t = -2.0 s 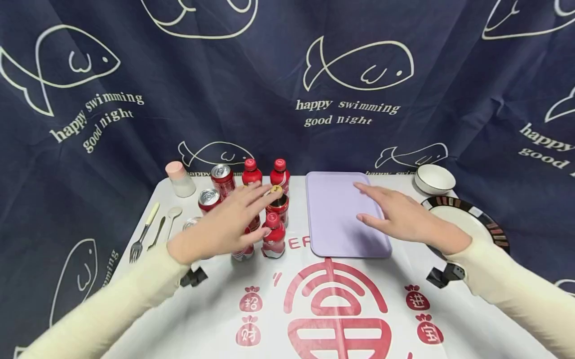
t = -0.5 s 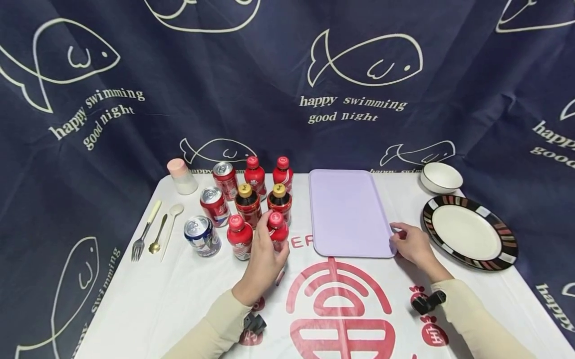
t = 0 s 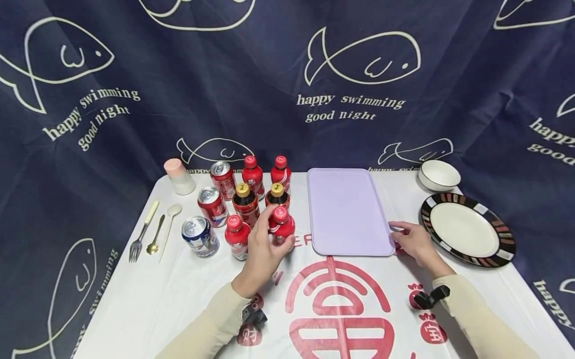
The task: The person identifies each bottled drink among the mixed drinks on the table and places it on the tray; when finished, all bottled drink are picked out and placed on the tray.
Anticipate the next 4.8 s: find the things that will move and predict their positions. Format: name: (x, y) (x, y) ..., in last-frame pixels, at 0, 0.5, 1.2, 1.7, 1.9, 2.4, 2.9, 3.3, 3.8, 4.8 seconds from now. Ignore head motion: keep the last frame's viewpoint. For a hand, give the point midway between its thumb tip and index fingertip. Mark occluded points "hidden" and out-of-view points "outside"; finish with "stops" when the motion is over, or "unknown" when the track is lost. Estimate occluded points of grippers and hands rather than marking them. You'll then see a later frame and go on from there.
red bottle with red cap: (281, 226) (314, 190) (346, 169) (359, 166) stops
left hand: (291, 221) (324, 182) (357, 159) (370, 157) (371, 155) (372, 156) (366, 164) (349, 194) (253, 211) (260, 230)

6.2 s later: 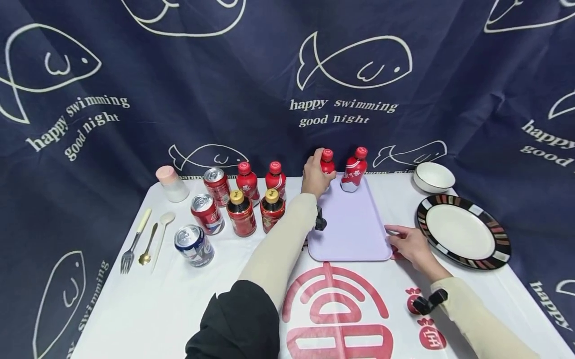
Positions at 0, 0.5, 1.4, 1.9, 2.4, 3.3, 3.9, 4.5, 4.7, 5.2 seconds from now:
dark tea bottle with gold cap: (272, 210) (272, 210) (273, 208) (273, 207) (272, 207) (344, 190) (366, 190) (362, 188) stops
left hand: (337, 160) (336, 160) (298, 175) (281, 193) (280, 198) (353, 183) (378, 183) (376, 176) stops

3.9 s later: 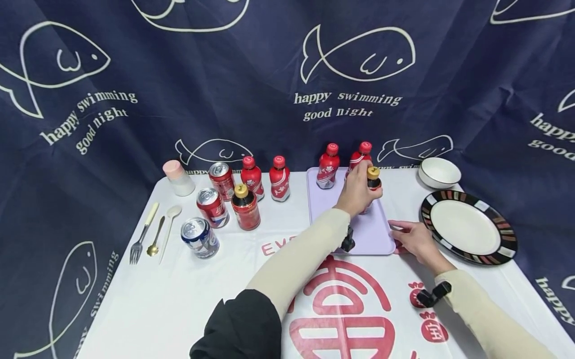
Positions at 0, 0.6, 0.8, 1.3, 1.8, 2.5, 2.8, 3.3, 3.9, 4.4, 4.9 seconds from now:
dark tea bottle with gold cap: (245, 207) (245, 207) (245, 207) (245, 207) (245, 207) (245, 207) (245, 207) (245, 207) (246, 204) (272, 200) (319, 186)
left hand: (383, 178) (380, 171) (380, 170) (380, 171) (380, 171) (360, 160) (316, 172) (264, 190) (253, 199) (280, 194) (327, 175)

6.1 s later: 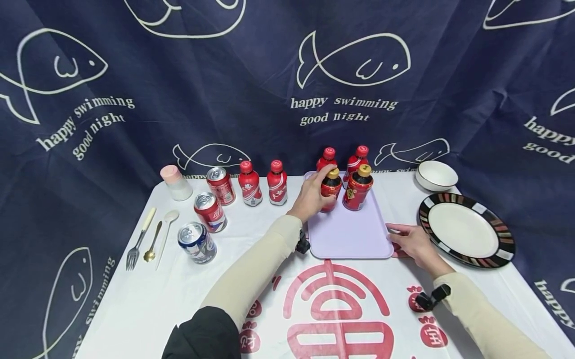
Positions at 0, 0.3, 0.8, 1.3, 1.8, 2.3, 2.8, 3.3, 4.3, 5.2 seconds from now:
red bottle with red cap: (277, 182) (277, 182) (277, 182) (277, 182) (276, 183) (276, 182) (277, 182) (285, 185) (357, 214) (367, 208)
left hand: (342, 181) (341, 181) (336, 181) (296, 171) (285, 165) (284, 170) (286, 172) (297, 173) (371, 208) (381, 202)

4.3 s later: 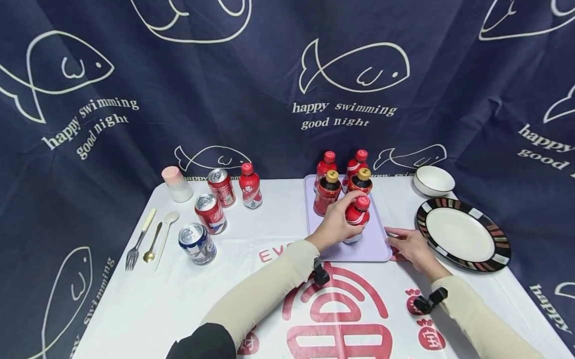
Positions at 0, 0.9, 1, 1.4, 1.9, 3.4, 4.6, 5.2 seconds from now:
red bottle with red cap: (250, 185) (250, 185) (250, 185) (250, 185) (250, 185) (258, 187) (325, 214) (329, 213)
left hand: (371, 210) (380, 205) (380, 205) (380, 193) (311, 154) (265, 175) (339, 204) (343, 204)

